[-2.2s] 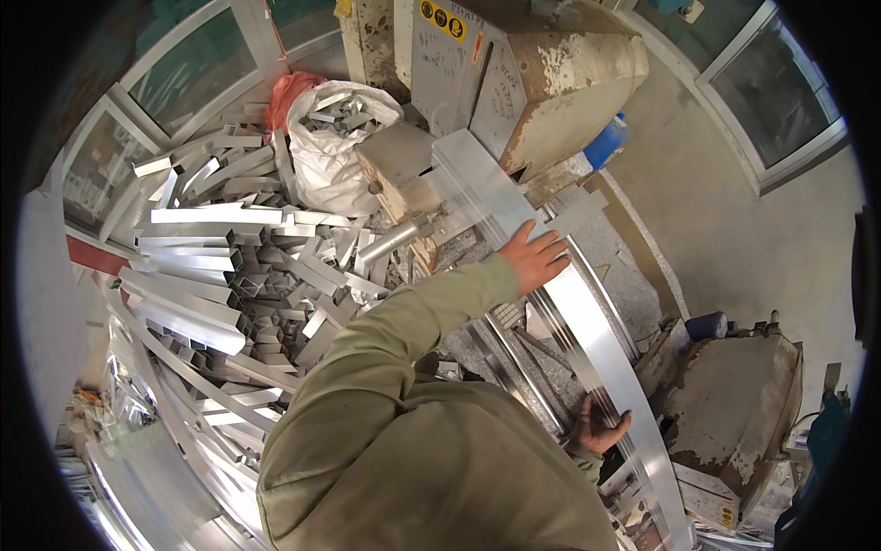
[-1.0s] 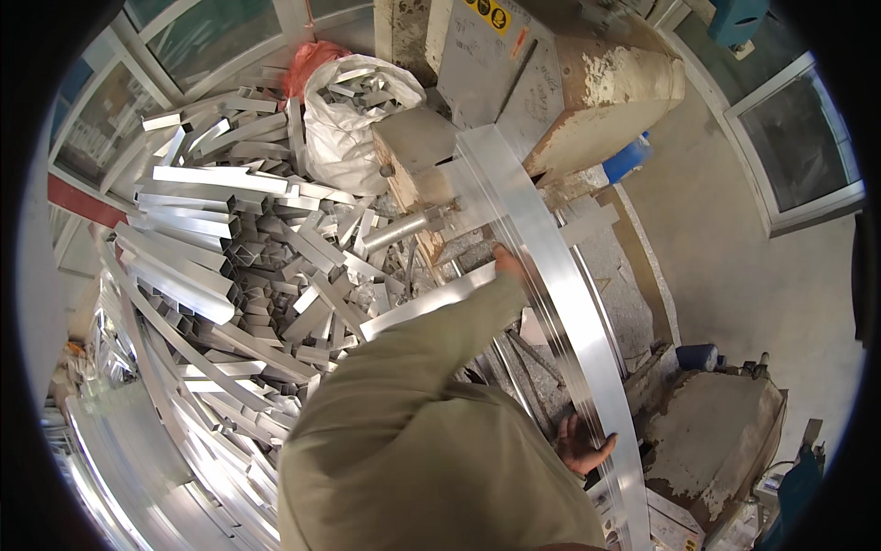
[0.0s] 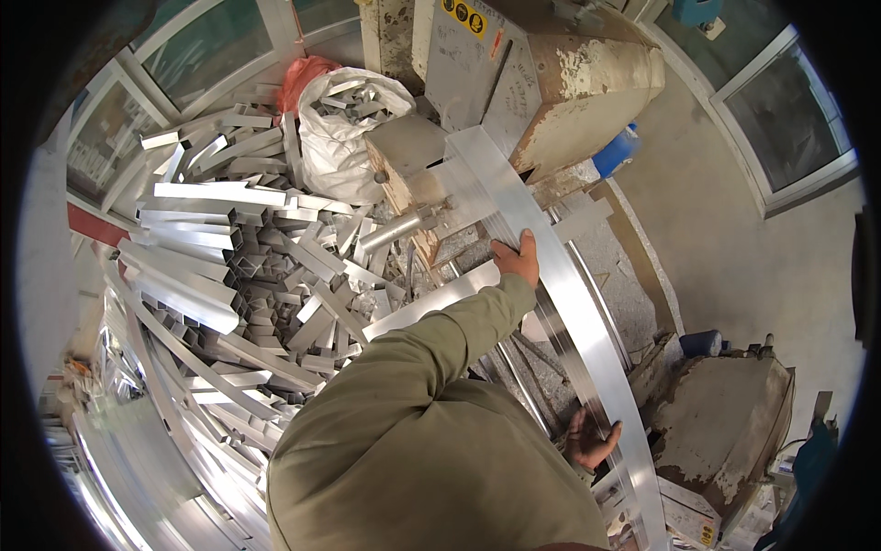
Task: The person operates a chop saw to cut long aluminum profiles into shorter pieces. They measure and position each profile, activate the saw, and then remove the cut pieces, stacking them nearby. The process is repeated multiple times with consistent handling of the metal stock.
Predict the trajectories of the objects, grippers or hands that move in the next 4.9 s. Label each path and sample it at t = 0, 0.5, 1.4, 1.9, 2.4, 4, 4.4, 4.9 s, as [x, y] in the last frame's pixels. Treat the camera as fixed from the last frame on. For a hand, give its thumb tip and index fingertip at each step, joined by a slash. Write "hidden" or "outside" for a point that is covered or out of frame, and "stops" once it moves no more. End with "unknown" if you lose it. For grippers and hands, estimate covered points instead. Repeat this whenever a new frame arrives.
long aluminum profile: [589, 333] [592, 339] [587, 329] [588, 331] [603, 364] [581, 326] [629, 415] [645, 471]
short aluminum spacer block: hidden hidden hidden [568, 11] [568, 11] [455, 173] hidden hidden
left hand: [528, 231]/[490, 241] [525, 229]/[489, 239] [528, 232]/[492, 241] [526, 234]/[491, 240] [518, 133]/[495, 100] [476, 192]/[457, 173] [481, 188]/[460, 151] [543, 329]/[597, 305]
right hand: [621, 422]/[608, 408] [620, 421]/[606, 407] [621, 421]/[607, 407] [585, 385]/[598, 375] [559, 338]/[600, 304] [562, 337]/[602, 305] [555, 337]/[594, 307] [590, 339]/[627, 322]

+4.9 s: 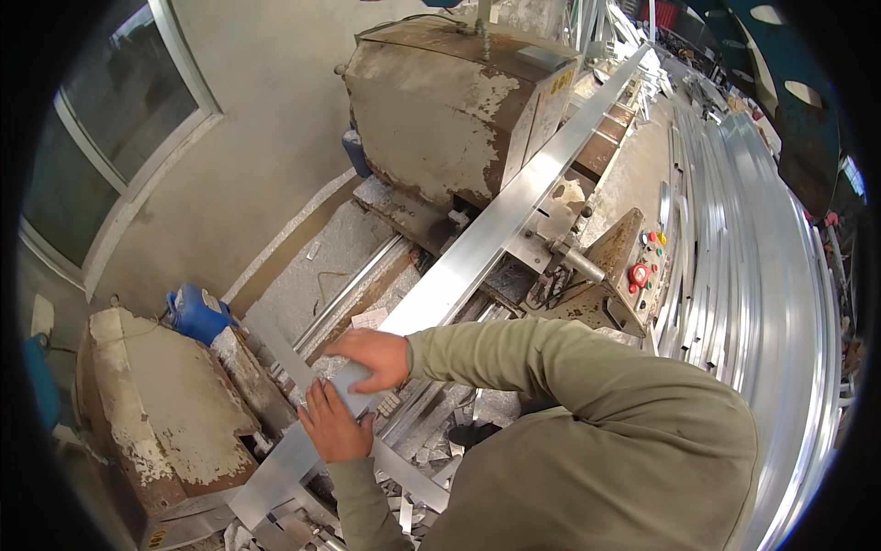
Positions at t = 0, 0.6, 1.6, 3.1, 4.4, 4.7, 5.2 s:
long aluminum profile: [493, 231] [489, 229] [497, 219] [477, 239] [496, 222] [488, 227] [448, 263]
short aluminum spacer block: [540, 58] [539, 57] [544, 205] [534, 219] stops
left hand: [371, 418]/[326, 380] [358, 421]/[314, 383] [356, 427]/[316, 388] [356, 423]/[319, 383] [351, 425]/[314, 385] [353, 422]/[315, 383] [361, 401]/[315, 387]
right hand: [359, 385]/[328, 347] [540, 63]/[553, 50] [551, 181]/[542, 193] [524, 225]/[534, 186] [639, 303]/[642, 311] [635, 301]/[636, 312] [639, 287]/[638, 295]

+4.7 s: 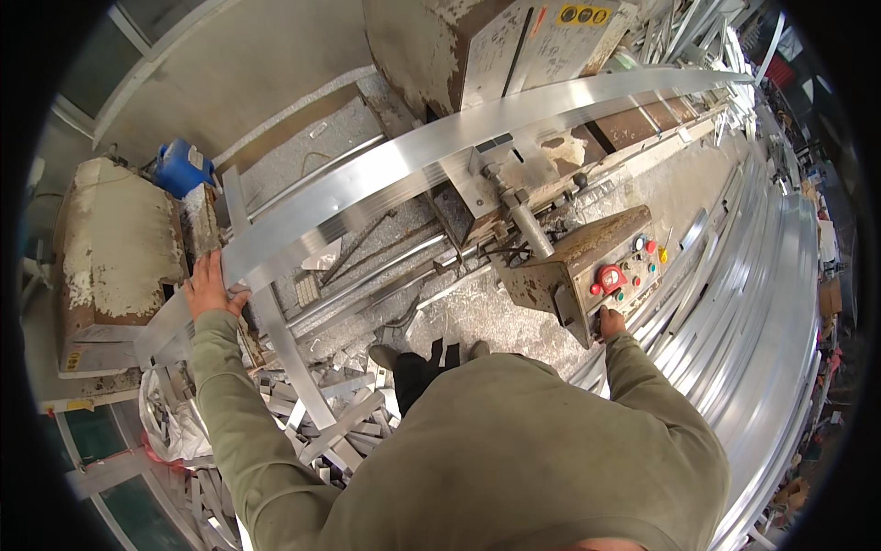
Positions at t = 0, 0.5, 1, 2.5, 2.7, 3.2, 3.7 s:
long aluminum profile: [434, 146] [377, 174] stops
left hand: [241, 298]/[215, 250] [257, 280]/[217, 254] [249, 269]/[208, 254] [265, 267]/[228, 253] [265, 267]/[227, 252] [257, 264]/[228, 251] [257, 264]/[228, 250]
right hand: [602, 305]/[599, 317] [611, 292]/[608, 301] [626, 277]/[640, 268] [637, 268]/[634, 257] stops

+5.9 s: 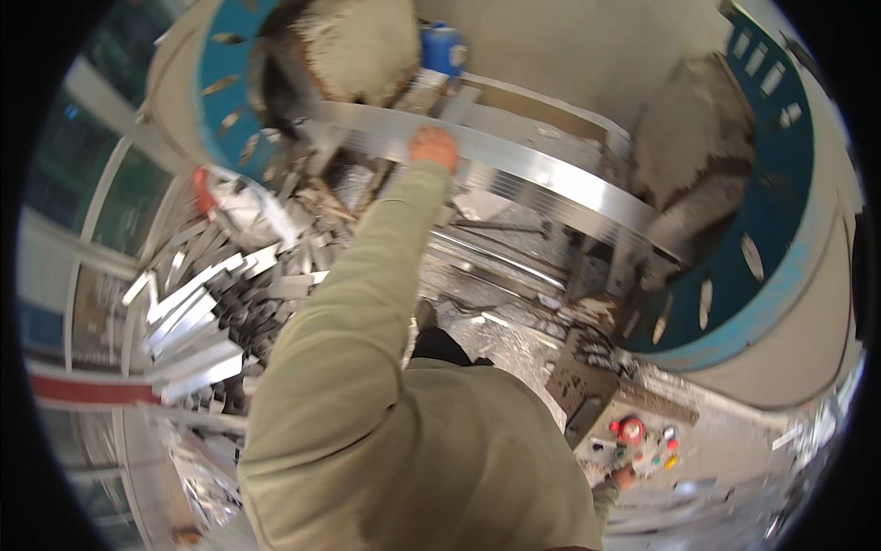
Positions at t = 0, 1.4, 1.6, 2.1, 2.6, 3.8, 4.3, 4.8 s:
short aluminum spacer block: [662, 259] [662, 259] [662, 259] [662, 259] [661, 261] [694, 191] hidden hidden
left hand: [444, 153]/[435, 130] [443, 168]/[432, 127] [442, 168]/[432, 128] [442, 169]/[431, 127] [442, 170]/[433, 127] [440, 153]/[433, 135] [455, 150]/[448, 131] [325, 124]/[320, 109]
right hand: [620, 462]/[629, 461] [567, 493]/[561, 448] [579, 527]/[553, 521] [594, 504]/[571, 505] [659, 273]/[669, 255] [694, 180]/[692, 174] [522, 152]/[536, 152] [528, 156]/[543, 161]

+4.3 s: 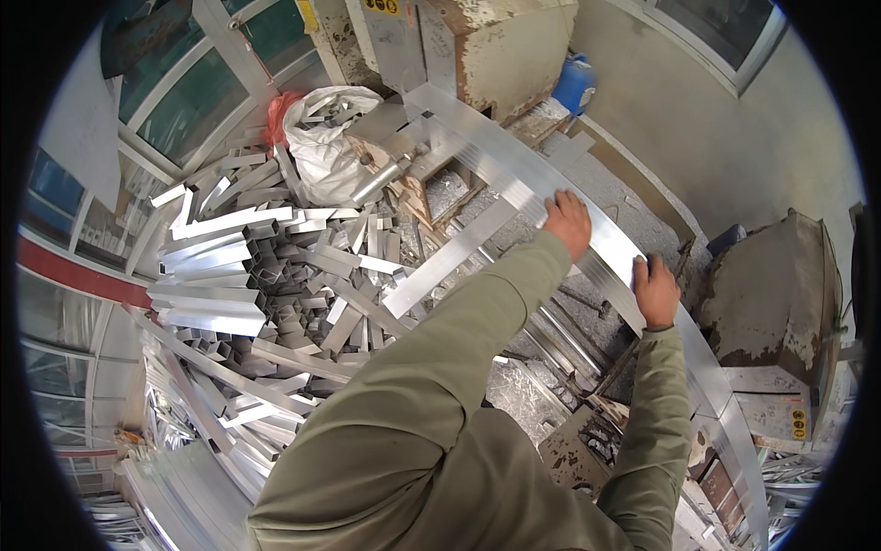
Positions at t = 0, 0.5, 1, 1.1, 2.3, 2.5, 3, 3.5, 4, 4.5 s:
cut aluminum profile length: [578, 223] [578, 223] [578, 223] [578, 223] [592, 258] [576, 242] [522, 220] [468, 244] [489, 254] [531, 255]
short aluminum spacer block: [414, 128] [410, 118] outside outside hidden hidden hidden hidden hidden hidden
left hand: [577, 224]/[578, 200] [452, 129]/[453, 109] outside outside [524, 168]/[535, 151] [522, 167]/[534, 148] [292, 83]/[290, 64] [253, 277]/[268, 276] [359, 315]/[368, 314] [420, 316]/[423, 315]
right hand: [641, 261]/[649, 262] [643, 266]/[651, 273] [643, 270]/[652, 272] [642, 269]/[654, 269] [591, 236]/[581, 259] [588, 232]/[584, 251] [530, 225]/[528, 225] [520, 241]/[505, 243] [522, 239]/[513, 244] [518, 361]/[517, 368]

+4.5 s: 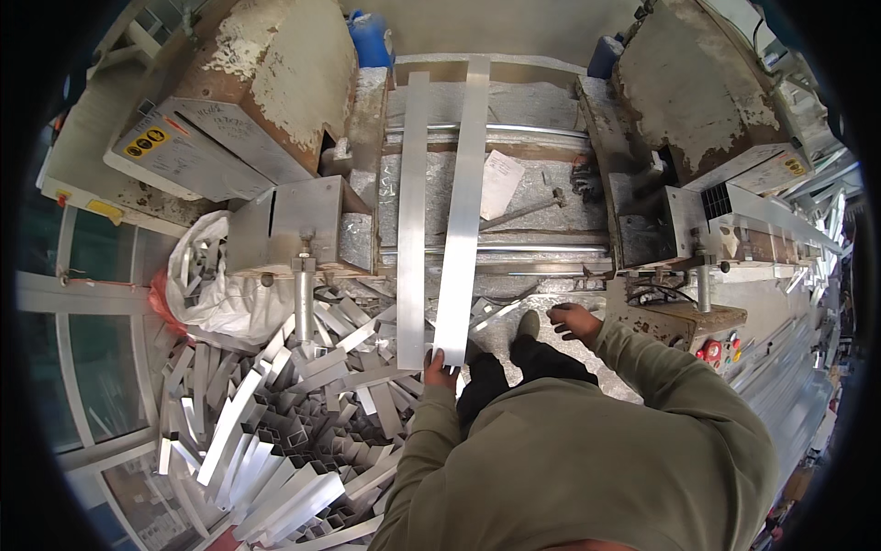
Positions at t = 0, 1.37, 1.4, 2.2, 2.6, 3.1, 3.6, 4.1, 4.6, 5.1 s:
long aluminum profile: [778, 215] [780, 213] [781, 213] [754, 200] [636, 181] [545, 171] [531, 168] [530, 161] [520, 168] [505, 166]
left hand: [437, 350]/[436, 345] [438, 369]/[426, 368] [439, 367]/[428, 366] [433, 354]/[423, 340] [408, 413]/[397, 402] [436, 421]/[420, 415] [441, 328]/[417, 301] [418, 183]/[425, 151] [407, 182]/[415, 153] [404, 182]/[408, 152]
right hand: [547, 311]/[548, 313] [749, 214]/[736, 214] [750, 213]/[736, 214] [623, 186]/[612, 184] [398, 197]/[386, 200] [580, 188]/[554, 189] [607, 176]/[592, 178] [598, 175]/[575, 172] [583, 176]/[563, 175] [575, 174]/[553, 172]

